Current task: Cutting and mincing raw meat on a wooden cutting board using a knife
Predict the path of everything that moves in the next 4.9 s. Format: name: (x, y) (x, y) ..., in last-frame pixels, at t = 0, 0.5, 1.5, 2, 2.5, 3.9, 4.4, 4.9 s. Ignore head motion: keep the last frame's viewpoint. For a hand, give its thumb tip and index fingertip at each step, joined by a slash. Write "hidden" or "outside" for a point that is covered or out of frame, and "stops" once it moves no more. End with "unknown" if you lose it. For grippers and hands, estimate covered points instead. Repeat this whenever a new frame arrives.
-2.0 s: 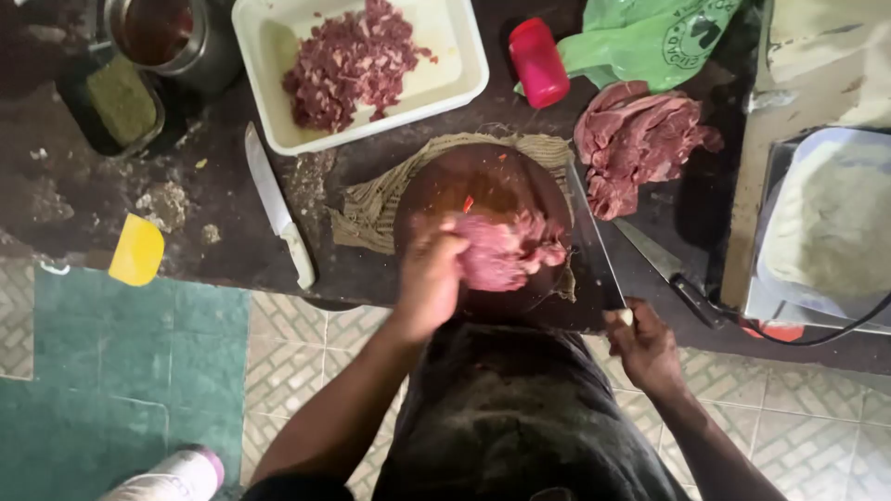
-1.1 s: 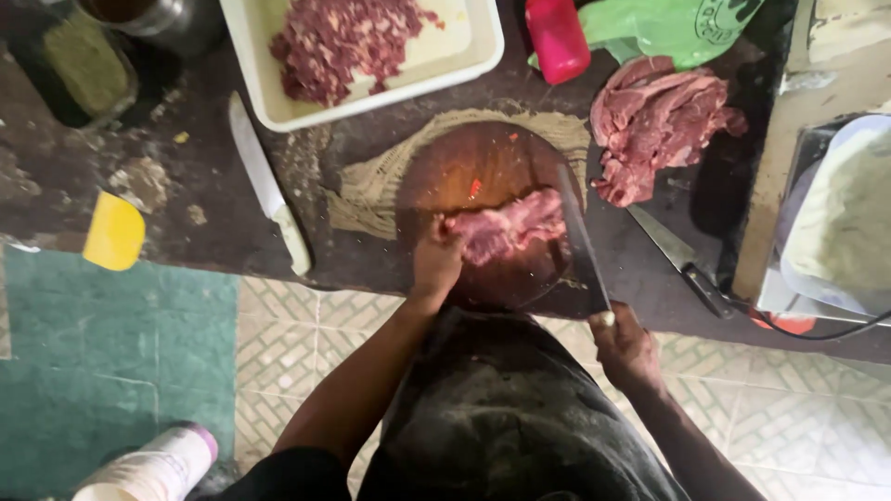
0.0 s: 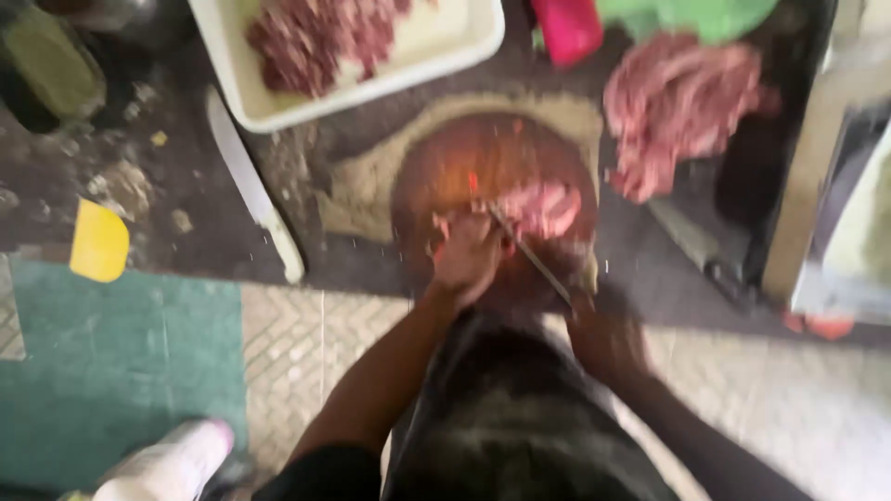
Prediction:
long white-handled knife: (546, 270) (549, 288) (482, 221) (508, 261) (510, 274) (568, 290) (575, 236) (545, 260)
fatty pink piece of meat: (540, 209) (540, 209) (540, 209) (540, 209) (540, 209) (540, 209) (566, 194) (564, 194)
dark red meat pieces: (457, 223) (458, 222) (466, 208) (466, 216) (472, 228) (472, 208) (479, 238) (493, 214)
left hand: (491, 229)/(491, 216) (492, 232)/(492, 227) (494, 241)/(489, 244) (477, 248)/(473, 244) (469, 250)/(466, 246) (459, 258)/(486, 233) (484, 254)/(473, 219) (498, 222)/(498, 217)
right hand: (563, 304)/(577, 285) (582, 349)/(587, 342) (524, 266)/(522, 253) (545, 297)/(548, 296) (542, 308)/(544, 292) (596, 351)/(605, 354) (590, 285)/(608, 277) (569, 319)/(576, 295)

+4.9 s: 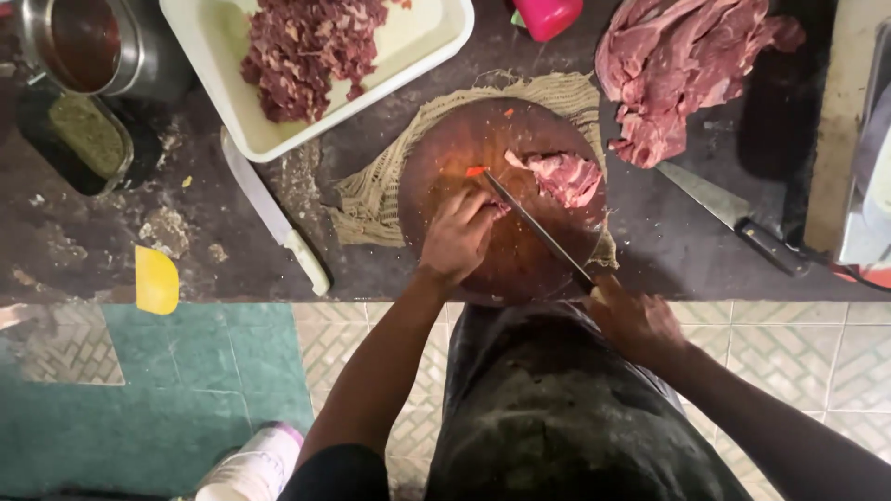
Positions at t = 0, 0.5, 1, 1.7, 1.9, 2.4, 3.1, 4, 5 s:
long white-handled knife: (554, 248) (548, 238) (507, 216) (535, 243) (550, 261) (554, 269) (511, 250) (515, 259) (531, 276)
dark red meat pieces: (493, 210) (494, 216) (490, 216) (495, 205) (501, 222) (498, 215) (495, 220) (489, 217) (472, 232)
left hand: (499, 218)/(499, 212) (504, 220)/(501, 205) (504, 217)/(502, 209) (487, 220)/(485, 215) (494, 235)/(488, 225) (487, 238)/(485, 227) (482, 241)/(478, 231) (473, 242)/(470, 235) (461, 260)/(450, 255)
right hand: (586, 304)/(591, 279) (577, 299)/(581, 276) (544, 258)/(545, 251) (571, 290)/(572, 275) (589, 315)/(588, 304) (585, 313)/(601, 310) (548, 285)/(560, 281) (560, 300)/(553, 278) (576, 324)/(594, 323)

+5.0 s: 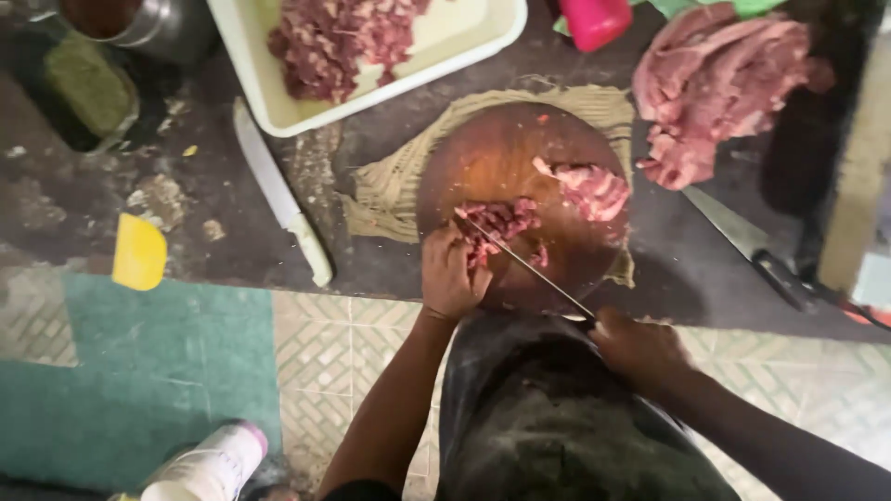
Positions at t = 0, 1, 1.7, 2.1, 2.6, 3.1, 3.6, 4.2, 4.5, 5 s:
long white-handled knife: (544, 278) (488, 257) (586, 253) (526, 246) (514, 218) (675, 253) (647, 263) (555, 246) (553, 246) (573, 267)
fatty pink piece of meat: (592, 191) (592, 191) (592, 191) (592, 191) (592, 191) (602, 185) (569, 237) (515, 238) (511, 226) (507, 218)
dark red meat pieces: (496, 225) (494, 215) (512, 211) (517, 217) outside hidden hidden hidden hidden hidden
left hand: (482, 253)/(471, 247) (468, 260)/(467, 262) (503, 219)/(484, 187) (531, 207)/(524, 183) outside (600, 172)/(598, 158) (562, 229)/(548, 203) (525, 217)/(513, 209) (515, 219)/(514, 202) (518, 214)/(521, 201)
right hand: (588, 331)/(604, 332) (525, 288)/(524, 266) (625, 323)/(627, 312) (528, 311)/(537, 298) (546, 296)/(547, 265) (656, 336)/(660, 324) (652, 338)/(662, 340) (573, 294)/(589, 290) (580, 306)/(585, 297) (597, 323)/(619, 319)

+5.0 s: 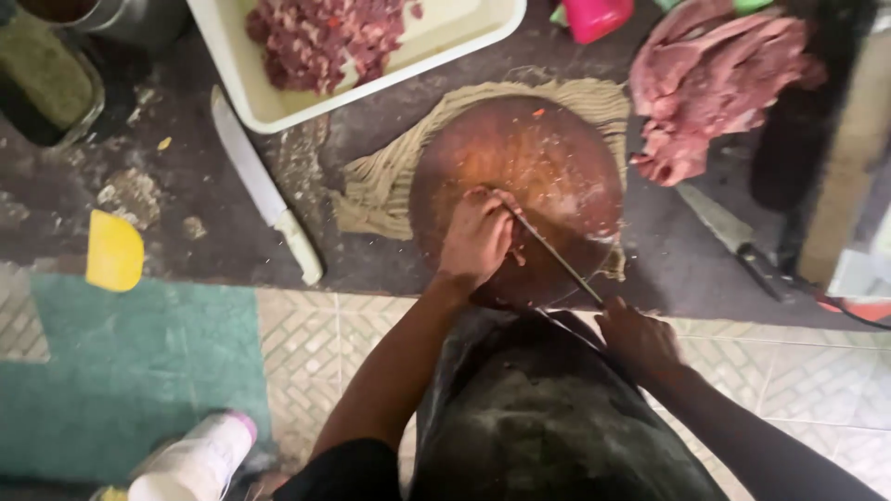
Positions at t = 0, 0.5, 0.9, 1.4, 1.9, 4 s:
long white-handled knife: (567, 266) (500, 213) (510, 226) (502, 225) (495, 239) (573, 251)
fatty pink piece of meat: (507, 223) (509, 222) (502, 218) (505, 210) (500, 213) (537, 205)
left hand: (517, 218)/(520, 204) (525, 213)/(515, 214) (505, 200)/(496, 187) (503, 232)/(501, 232) (502, 247)/(502, 238) (530, 220)/(527, 211)
right hand: (592, 321)/(611, 317) (534, 263)/(546, 257) (542, 267)/(548, 246) (547, 270)/(553, 262) (544, 282)/(541, 281) (602, 300)/(610, 297)

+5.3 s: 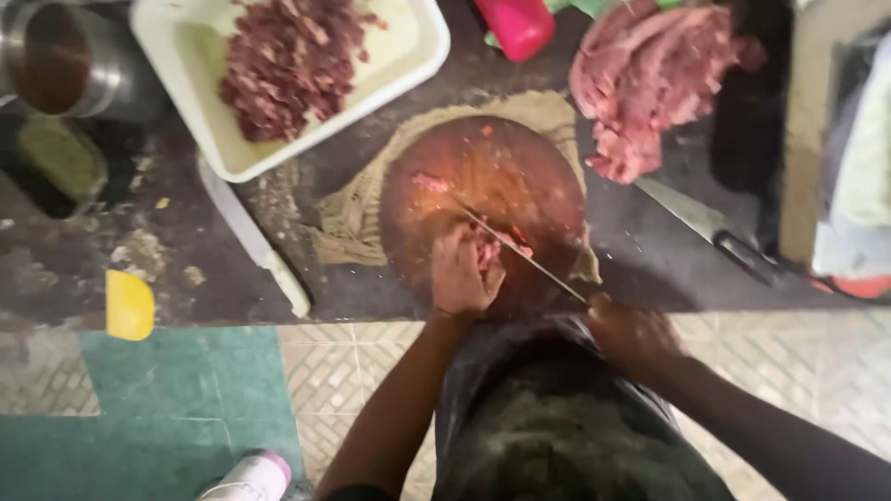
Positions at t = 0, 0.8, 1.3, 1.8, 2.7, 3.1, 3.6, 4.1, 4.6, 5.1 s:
long white-handled knife: (544, 270) (538, 266) (543, 267) (461, 237) (467, 255) (516, 288) (542, 303) (584, 256) (514, 254) (438, 268)
fatty pink piece of meat: (489, 252) (479, 242) (475, 222) (477, 228) (479, 235) (470, 246) (476, 246) (476, 246) (491, 251) (406, 238)
left hand: (491, 247)/(482, 227) (485, 252)/(474, 241) (477, 241)/(470, 238) (471, 253)/(465, 253) (474, 265)/(466, 260) (458, 277)/(452, 274) (438, 264)/(437, 259) (449, 208)/(437, 176) (517, 253)/(474, 216) (416, 225)/(398, 211)
right hand: (580, 317)/(592, 309) (574, 312)/(587, 304) (573, 311)/(589, 297) (516, 276)/(513, 262) (519, 281)/(523, 265) (568, 334)/(572, 317) (589, 349)/(601, 336) (595, 314)/(611, 318) (531, 319)/(547, 304) (449, 311)/(462, 300)

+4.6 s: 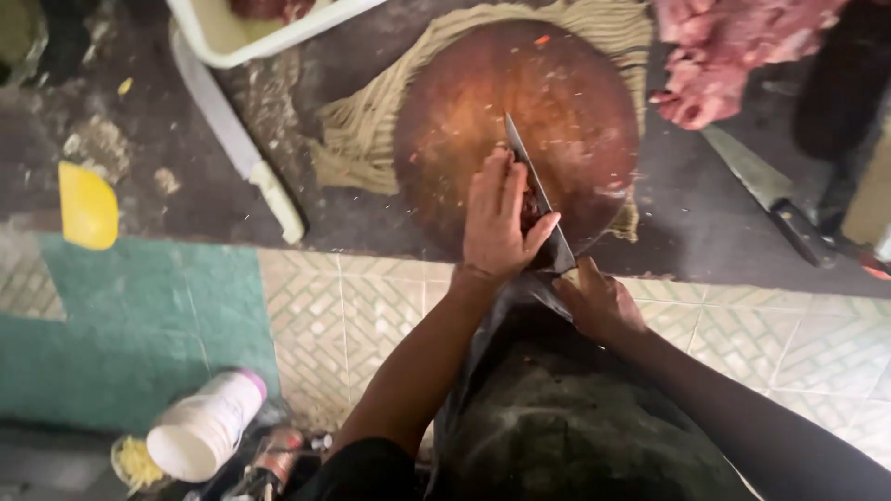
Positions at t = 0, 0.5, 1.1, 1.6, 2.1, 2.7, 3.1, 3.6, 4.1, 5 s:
long white-handled knife: (543, 213) (460, 218) (622, 207) (719, 271) (773, 244) (667, 228) (704, 239) (720, 217) (578, 194) (592, 219)
fatty pink piece of meat: (529, 206) (435, 179) outside hidden hidden hidden hidden hidden hidden hidden
flat slice of raw meat: hidden hidden hidden outside (873, 42) (544, 159) (543, 192) (637, 152) (551, 141) (561, 136)
left hand: (560, 212)/(518, 162) (450, 164)/(431, 144) outside outside outside (529, 197)/(528, 185) (588, 151)/(570, 171) (592, 150)/(574, 147) (501, 209)/(498, 204) (517, 206)/(512, 187)
right hand: (553, 285)/(570, 271) (469, 267)/(481, 257) (623, 287)/(624, 278) (688, 331)/(694, 346) (738, 321)/(745, 325) (670, 301)/(680, 298) (693, 325)/(700, 330) (715, 318)/(716, 306) (622, 255)/(629, 227) (624, 268)/(637, 246)

